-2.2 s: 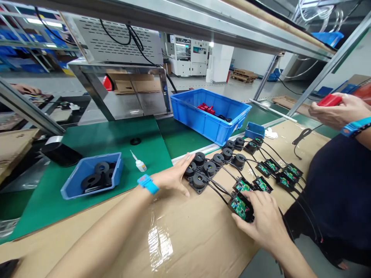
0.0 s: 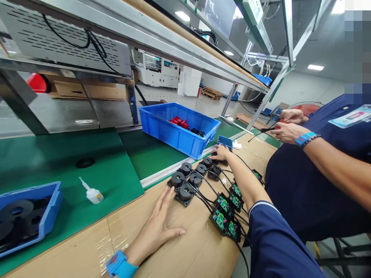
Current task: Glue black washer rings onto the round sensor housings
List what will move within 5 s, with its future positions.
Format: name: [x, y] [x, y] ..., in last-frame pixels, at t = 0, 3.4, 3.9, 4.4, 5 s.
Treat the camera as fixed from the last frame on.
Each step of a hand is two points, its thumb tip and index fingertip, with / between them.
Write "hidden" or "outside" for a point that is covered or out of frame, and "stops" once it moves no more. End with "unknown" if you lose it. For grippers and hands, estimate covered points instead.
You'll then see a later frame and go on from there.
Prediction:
right hand: [211, 155]/[212, 150] [168, 184]/[171, 181] [167, 181]/[172, 177] [189, 159]/[186, 158] outside/[205, 272]

